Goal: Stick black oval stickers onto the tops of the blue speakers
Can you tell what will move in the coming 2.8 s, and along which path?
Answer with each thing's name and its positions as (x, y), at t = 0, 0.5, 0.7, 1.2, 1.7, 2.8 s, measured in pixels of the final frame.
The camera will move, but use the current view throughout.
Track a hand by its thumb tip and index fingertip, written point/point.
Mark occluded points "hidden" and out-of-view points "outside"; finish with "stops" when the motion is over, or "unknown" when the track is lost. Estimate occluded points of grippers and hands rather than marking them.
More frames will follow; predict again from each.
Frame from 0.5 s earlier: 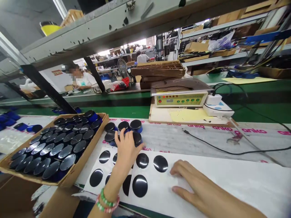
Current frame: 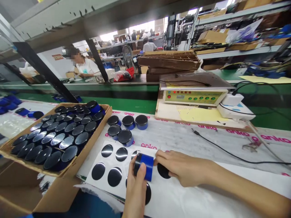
blue speaker with black top: (143, 167) (147, 167) (158, 174) (179, 183) (181, 182) (187, 187)
black oval sticker: (164, 170) (177, 174) (215, 188) (193, 185) (184, 182) (188, 186)
left hand: (141, 162)/(138, 153) (145, 164)/(139, 155) (168, 179)/(151, 156) (189, 200)/(169, 156) (189, 197)/(171, 156) (188, 204)/(199, 178)
right hand: (175, 174)/(161, 172) (186, 173)/(183, 181) (222, 190)/(222, 182) (200, 176)/(202, 189) (191, 175)/(197, 188) (204, 172)/(229, 186)

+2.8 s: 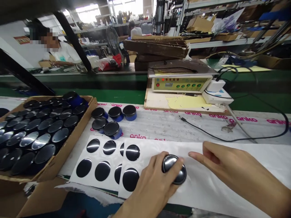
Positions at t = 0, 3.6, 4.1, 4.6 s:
blue speaker with black top: (174, 170) hidden hidden (109, 92)
blue speaker with black top: (130, 113) hidden hidden (182, 173)
black oval sticker: (131, 179) hidden hidden (282, 180)

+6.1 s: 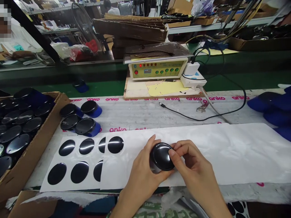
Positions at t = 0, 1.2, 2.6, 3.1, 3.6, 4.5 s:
blue speaker with black top: (161, 158) (101, 85) stops
blue speaker with black top: (91, 109) (93, 102) (153, 162) stops
black oval sticker: (115, 145) (115, 145) (170, 163) (173, 162) (157, 159) (155, 160)
left hand: (170, 168)/(154, 136) (99, 103)/(96, 96) (161, 174)/(145, 140) (161, 172)/(147, 140) (160, 173)/(147, 141) (159, 169)/(147, 141)

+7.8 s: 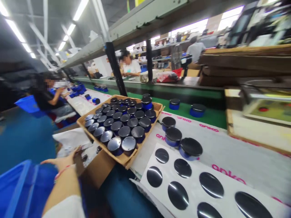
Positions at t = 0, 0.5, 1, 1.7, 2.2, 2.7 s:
blue speaker with black top: (191, 150) (191, 150) outside outside outside outside

